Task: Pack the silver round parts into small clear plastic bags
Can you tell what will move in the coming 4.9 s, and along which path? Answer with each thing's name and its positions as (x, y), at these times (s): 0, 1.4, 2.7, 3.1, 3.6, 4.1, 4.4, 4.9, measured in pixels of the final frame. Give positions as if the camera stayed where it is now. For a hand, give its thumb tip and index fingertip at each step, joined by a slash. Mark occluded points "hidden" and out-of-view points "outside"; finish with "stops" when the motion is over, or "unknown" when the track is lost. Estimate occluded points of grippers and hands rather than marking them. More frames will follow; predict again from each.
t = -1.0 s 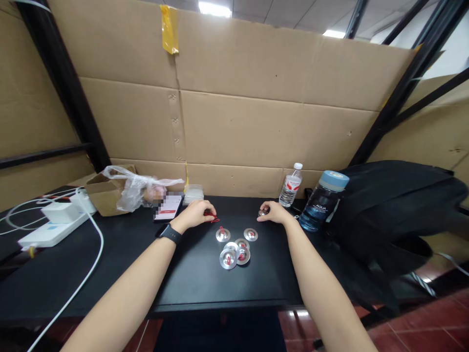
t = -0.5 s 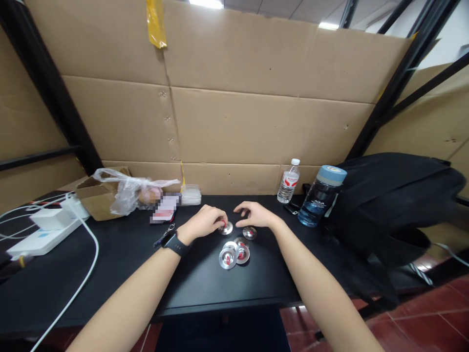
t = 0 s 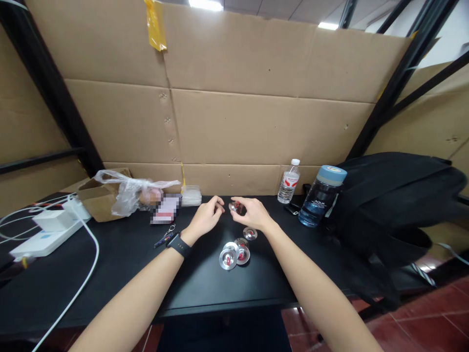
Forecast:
silver round disc: (250, 234) (245, 231) (262, 212) stops
silver round disc: (227, 259) (227, 259) (227, 259) (228, 258) (228, 224) stops
left hand: (224, 209)/(226, 205) (221, 219)/(224, 219) (227, 236)/(227, 231) (231, 260)/(234, 259) (229, 222)/(230, 223) stops
right hand: (233, 214)/(231, 200) (243, 227)/(242, 227) (262, 218)/(260, 211) (263, 219)/(259, 210) (261, 211)/(259, 209) (264, 212)/(265, 212) (266, 218)/(260, 208) (264, 216)/(265, 213)

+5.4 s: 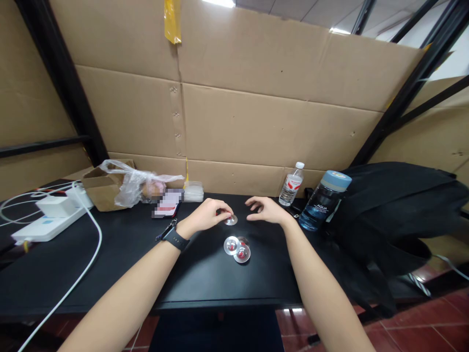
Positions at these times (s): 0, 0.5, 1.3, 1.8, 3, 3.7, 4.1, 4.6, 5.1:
silver round disc: (231, 219) (230, 207) (232, 203) (246, 206) (266, 212) hidden hidden hidden hidden
silver round disc: (232, 245) (232, 245) (232, 245) (232, 245) (235, 207) (265, 211) hidden hidden hidden
silver round disc: (243, 253) (243, 253) (243, 253) (243, 253) (243, 253) (243, 253) (244, 253) (238, 212) (253, 203)
left hand: (231, 215)/(234, 217) (223, 203)/(225, 198) (232, 205)/(228, 197) (212, 206)/(217, 203) (232, 210)/(232, 212) (235, 243)/(240, 236) (243, 253)/(243, 253) (234, 213)/(238, 213) (213, 211)/(215, 213)
right hand: (249, 219)/(245, 206) (234, 215)/(234, 206) (233, 210)/(233, 200) (244, 214)/(240, 202) (232, 217)/(229, 204) (264, 215)/(258, 204) (254, 213)/(250, 205) (241, 224)/(232, 203) (254, 212)/(250, 198)

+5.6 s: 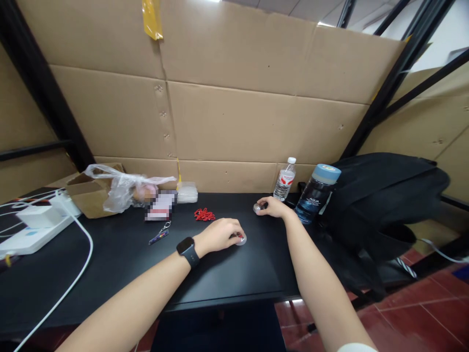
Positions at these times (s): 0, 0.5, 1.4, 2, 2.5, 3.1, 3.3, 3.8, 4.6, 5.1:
silver round disc: (240, 239) (231, 218) (256, 202) (256, 205) hidden hidden hidden (259, 208) (249, 199) (224, 202)
left hand: (243, 239)/(245, 239) (229, 212)/(233, 206) (209, 214)/(212, 212) (219, 217)/(218, 206) (219, 216)/(219, 207) (219, 215)/(219, 206) (219, 216)/(219, 207) (213, 219)/(215, 215) (214, 208)/(216, 210) (221, 202)/(223, 203)
right hand: (258, 214)/(256, 204) (227, 227)/(226, 219) (253, 209)/(252, 200) (245, 211)/(249, 200) (247, 208)/(249, 202) (247, 208)/(248, 201) (246, 208)/(247, 201) (258, 212)/(256, 201) (247, 205)/(247, 196) (223, 211)/(224, 198)

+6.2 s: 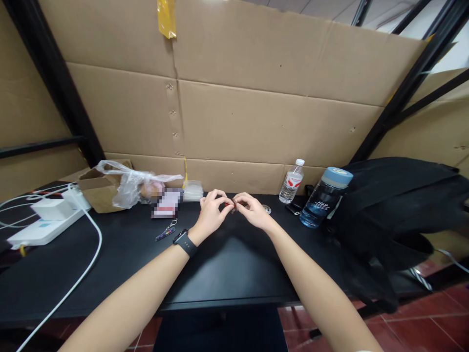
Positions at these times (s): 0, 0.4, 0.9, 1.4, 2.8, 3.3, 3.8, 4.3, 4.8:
silver round disc: (267, 209) (267, 209) hidden hidden (231, 201) (232, 200) (231, 198) (228, 210) (229, 215)
silver round disc: (234, 204) (234, 208) (235, 212) (247, 228) stops
left hand: (232, 205)/(233, 207) (229, 202)/(234, 198) (226, 222)/(236, 202) (215, 218)/(218, 214) (228, 201)/(229, 201) (228, 202)/(230, 202) (229, 201)/(230, 201) (234, 212)/(234, 209) (233, 214)/(233, 214)
right hand: (235, 204)/(233, 207) (235, 207)/(236, 210) (241, 210)/(241, 212) (254, 213)/(253, 209) (230, 211)/(233, 201) (230, 208)/(235, 201) (234, 202)/(233, 203) (234, 207)/(234, 209) (250, 230)/(252, 228)

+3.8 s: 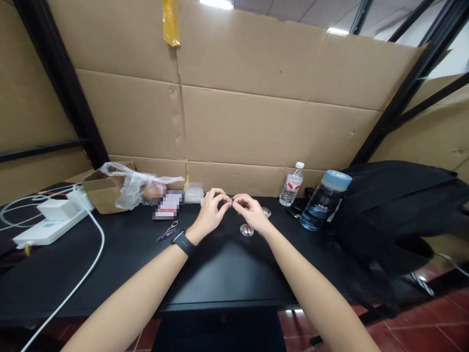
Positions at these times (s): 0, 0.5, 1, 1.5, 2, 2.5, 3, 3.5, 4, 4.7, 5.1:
silver round disc: (232, 200) (229, 213) (229, 218) (232, 212) (230, 209) (236, 210) (243, 229) (244, 229) (243, 229) (253, 219) (258, 218)
silver round disc: (247, 230) (247, 230) (245, 231) (238, 209) (233, 209) (237, 210) (243, 228) (244, 229) (243, 229) (253, 219) (259, 218)
small clear plastic bag: hidden hidden hidden hidden hidden hidden hidden (195, 191) (194, 192) (224, 200) (243, 221)
left hand: (229, 204)/(231, 204) (235, 215)/(235, 212) (234, 217)/(234, 217) (230, 212)/(231, 213) (231, 209)/(230, 210) (228, 214)/(231, 213) (217, 223)/(219, 224) (191, 199)/(193, 196) (190, 200)/(191, 200) (219, 205)/(220, 208) (239, 234)/(244, 233)
right hand: (234, 205)/(233, 206) (235, 209)/(235, 212) (250, 233)/(252, 231) (241, 208)/(243, 211) (234, 205)/(236, 207) (234, 221)/(232, 209) (244, 240)/(241, 227) (245, 241)/(242, 228) (245, 240)/(242, 228) (254, 230)/(251, 220) (259, 228)/(256, 218)

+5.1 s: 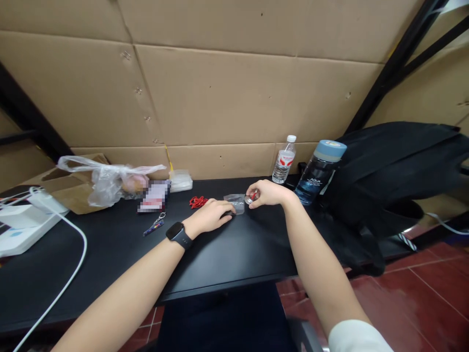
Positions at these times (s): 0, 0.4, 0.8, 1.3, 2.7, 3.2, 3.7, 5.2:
silver round disc: (250, 198) (246, 206) (245, 209) (241, 209) hidden hidden hidden hidden
silver round disc: (250, 198) (246, 206) (245, 209) (241, 209) hidden hidden hidden hidden
small clear plastic bag: (234, 203) (233, 198) (232, 199) (230, 200) (233, 201) (229, 196) (231, 201) (227, 190)
left hand: (231, 216)/(237, 214) (234, 221)/(242, 214) (231, 223)/(242, 216) (231, 225)/(243, 217) (225, 205)/(226, 204) (220, 200)/(223, 189) (224, 207)/(226, 203) (225, 201)/(230, 196)
right hand: (252, 208)/(248, 198) (250, 217)/(246, 208) (250, 219)/(247, 210) (244, 215)/(242, 208) (244, 207)/(237, 199) (240, 200)/(235, 188) (241, 206)/(235, 200) (239, 195)/(234, 193)

